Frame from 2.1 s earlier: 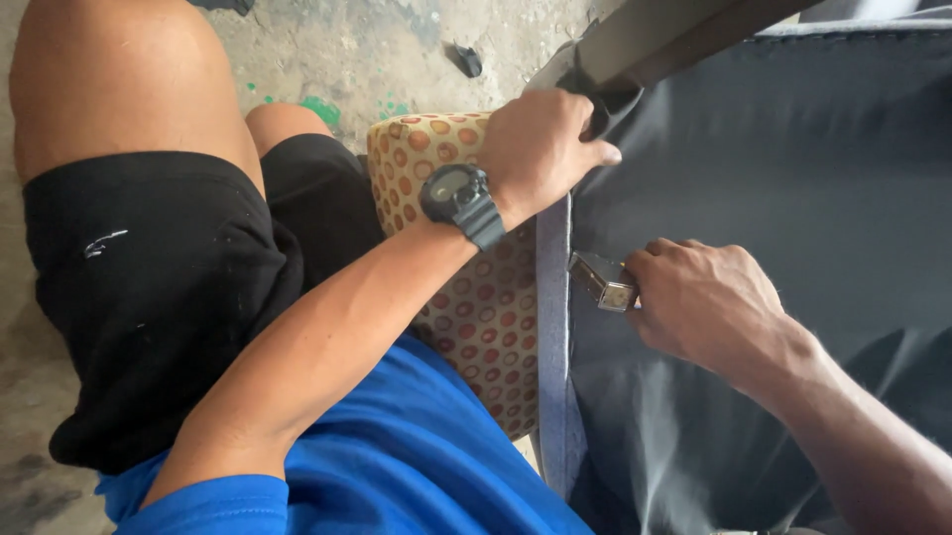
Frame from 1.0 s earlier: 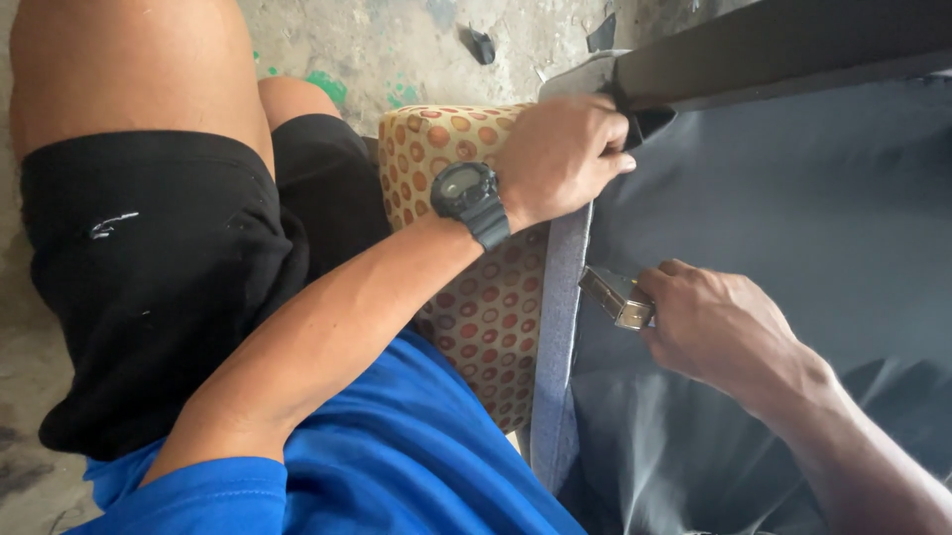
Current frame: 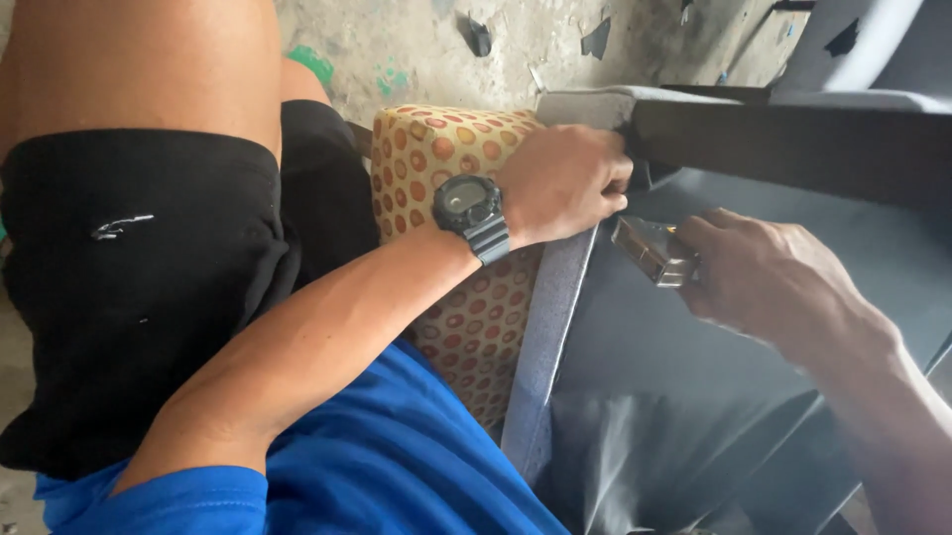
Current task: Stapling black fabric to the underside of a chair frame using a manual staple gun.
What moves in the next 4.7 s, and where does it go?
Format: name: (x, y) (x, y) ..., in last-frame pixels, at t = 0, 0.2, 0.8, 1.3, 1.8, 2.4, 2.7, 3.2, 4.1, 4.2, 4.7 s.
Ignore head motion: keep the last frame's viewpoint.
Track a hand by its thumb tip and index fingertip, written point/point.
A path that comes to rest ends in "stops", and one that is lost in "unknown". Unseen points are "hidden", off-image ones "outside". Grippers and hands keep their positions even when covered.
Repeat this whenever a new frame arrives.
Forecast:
metal staple gun: (656, 253) (649, 250) (649, 244) (605, 390) (432, 412) outside outside outside outside outside outside
left hand: (630, 194)/(603, 199) (631, 198)/(601, 202) (629, 194)/(605, 199) (651, 191)/(624, 174) (429, 214)/(418, 211) outside outside outside outside outside (589, 410)/(549, 402)
right hand: (698, 280)/(699, 270) (689, 262)/(690, 264) (645, 244)/(632, 214) (580, 427)/(572, 391) (431, 450)/(433, 414) outside outside outside outside outside outside

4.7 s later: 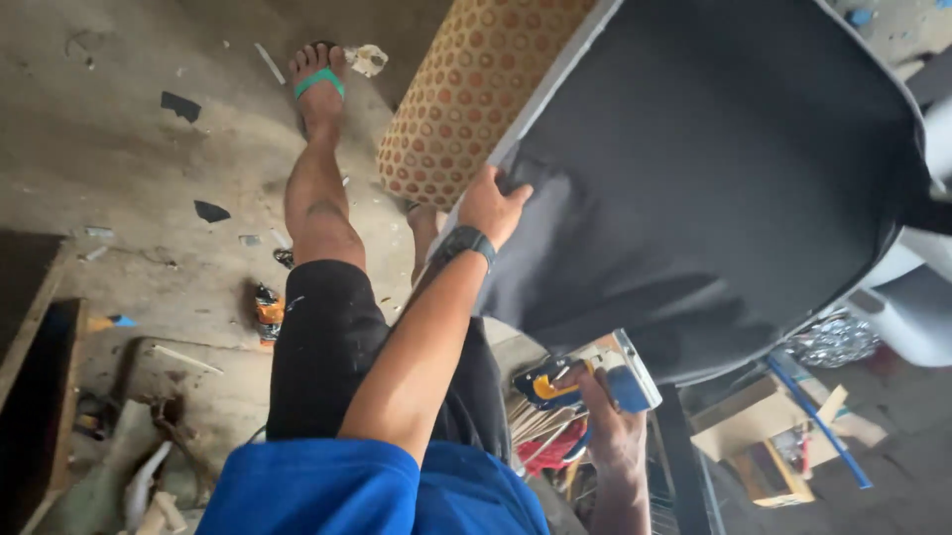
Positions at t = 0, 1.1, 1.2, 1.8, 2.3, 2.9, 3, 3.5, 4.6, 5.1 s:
metal staple gun: (598, 376) (544, 194) (538, 188) (534, 187) (553, 179) (539, 164) (538, 163) (536, 159) (545, 159) (547, 144)
left hand: (527, 185)/(501, 174) (500, 180)/(502, 189) (496, 178)/(500, 187) (506, 176)/(503, 183) (518, 155)/(518, 164) stops
right hand: (577, 364)/(567, 375) (530, 215)/(558, 215) (522, 210)/(553, 211) (519, 204)/(550, 203) (523, 196)/(553, 208) (528, 181)/(555, 181) (526, 181)/(555, 182) (529, 180)/(559, 178) (531, 174)/(567, 171) (541, 166)/(570, 163)

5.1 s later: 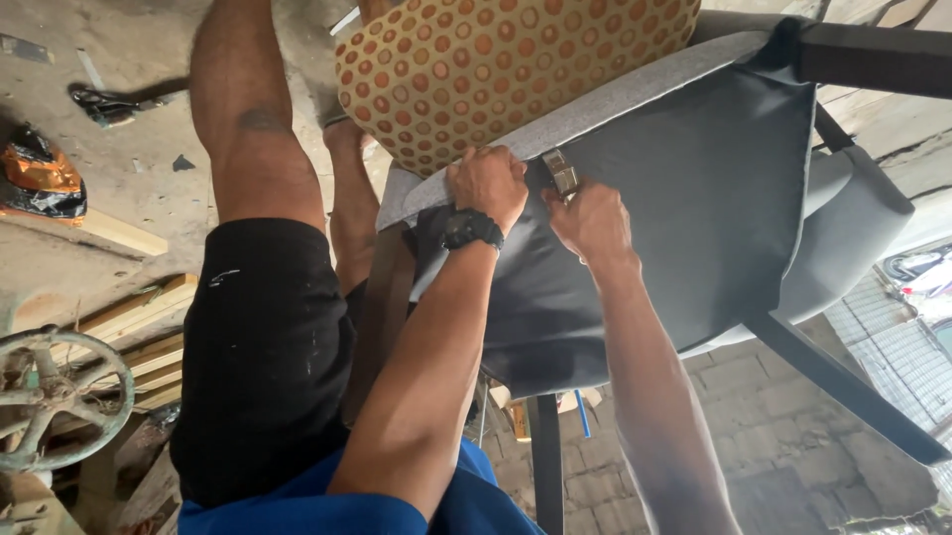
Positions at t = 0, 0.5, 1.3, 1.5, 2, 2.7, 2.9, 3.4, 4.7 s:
metal staple gun: (562, 175) (574, 189) (534, 215) (515, 207) (508, 202) (503, 205) (511, 211) (519, 193) (530, 188)
left hand: (520, 165)/(514, 174) (524, 171)/(511, 173) (493, 192)/(473, 196) (493, 183)/(477, 193) (485, 184)/(475, 189) (480, 183)/(470, 196) (482, 184)/(468, 195) stops
right hand: (552, 199)/(572, 202) (556, 209)/(576, 208) (509, 228)/(533, 245) (498, 222)/(523, 231) (492, 219)/(517, 225) (495, 224)/(513, 224) (498, 233)/(521, 231) (502, 211)/(525, 221) (517, 210)/(539, 218)

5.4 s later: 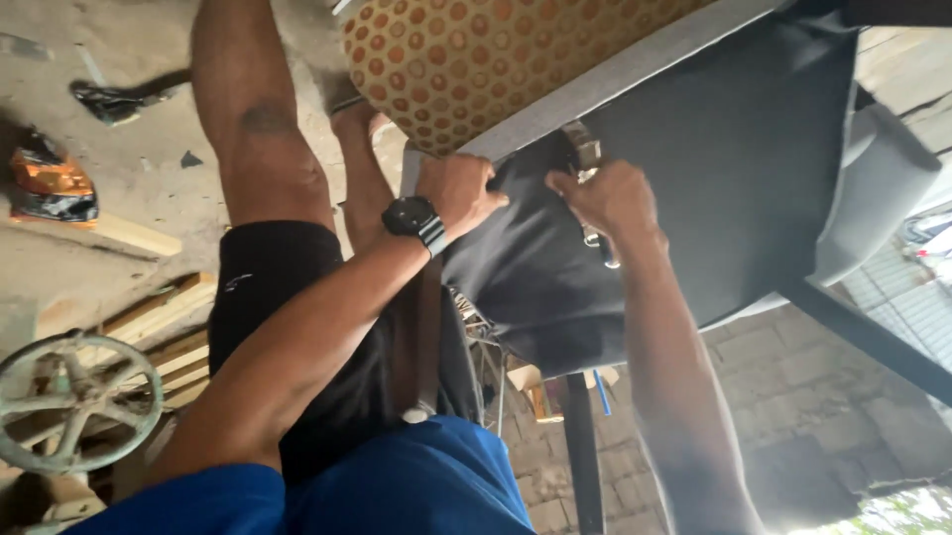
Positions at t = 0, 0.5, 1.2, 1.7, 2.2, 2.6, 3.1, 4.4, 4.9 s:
metal staple gun: (586, 156) (525, 209) (501, 209) (496, 202) (494, 201) (508, 208) (513, 192) (523, 179) (532, 189)
left hand: (505, 198)/(488, 187) (480, 197)/(470, 197) (475, 190)/(466, 196) (468, 181)/(459, 199) (466, 175)/(454, 196) (467, 179)/(456, 196) stops
right hand: (554, 184)/(592, 202) (505, 232)/(528, 239) (488, 229)/(515, 226) (483, 221)/(511, 219) (486, 215)/(507, 215) (490, 218)/(521, 219) (501, 210)/(525, 214) (517, 211)/(537, 208) (520, 211)/(541, 205)

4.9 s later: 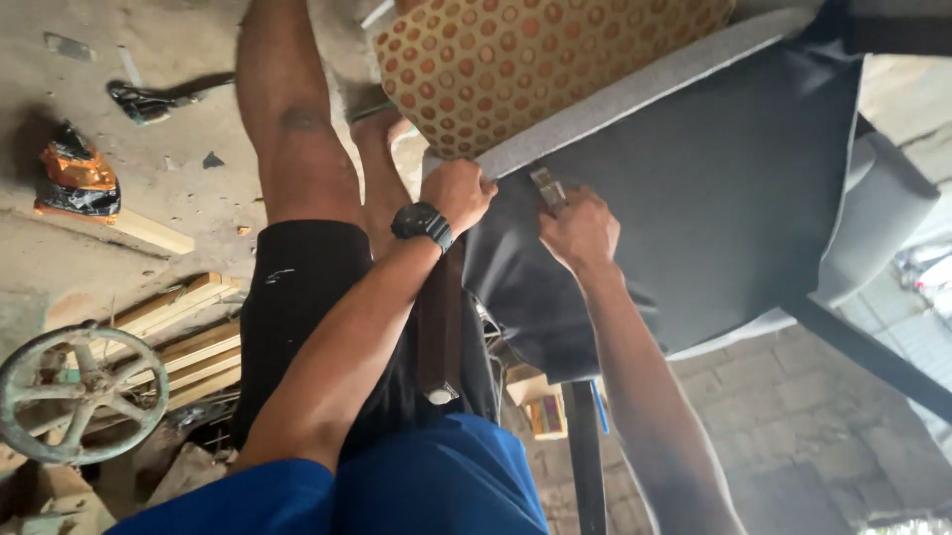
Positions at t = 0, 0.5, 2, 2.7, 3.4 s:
metal staple gun: (550, 192) (541, 207) (491, 214) (499, 214) (501, 204)
left hand: (489, 185)/(472, 199) (483, 209)/(465, 215) (458, 191)/(451, 201) stops
right hand: (539, 212)/(559, 208) (519, 218)/(551, 229) (488, 237)/(503, 233) (492, 233)/(511, 232) (497, 229)/(511, 226)

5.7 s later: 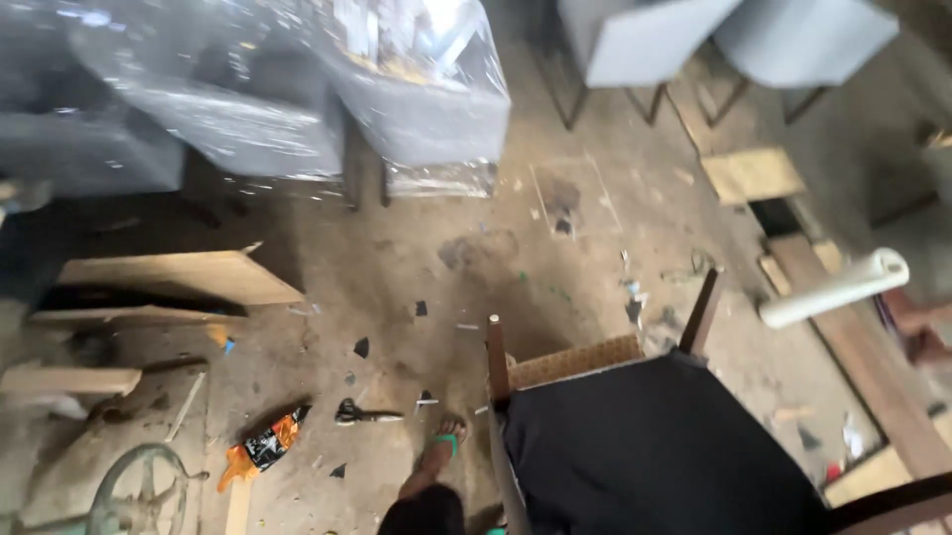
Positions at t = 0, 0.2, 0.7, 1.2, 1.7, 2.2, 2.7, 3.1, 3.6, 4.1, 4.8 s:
left hand: (412, 501)/(385, 471) (400, 513)/(384, 491) outside outside (478, 522)/(476, 524) outside outside outside outside outside unknown

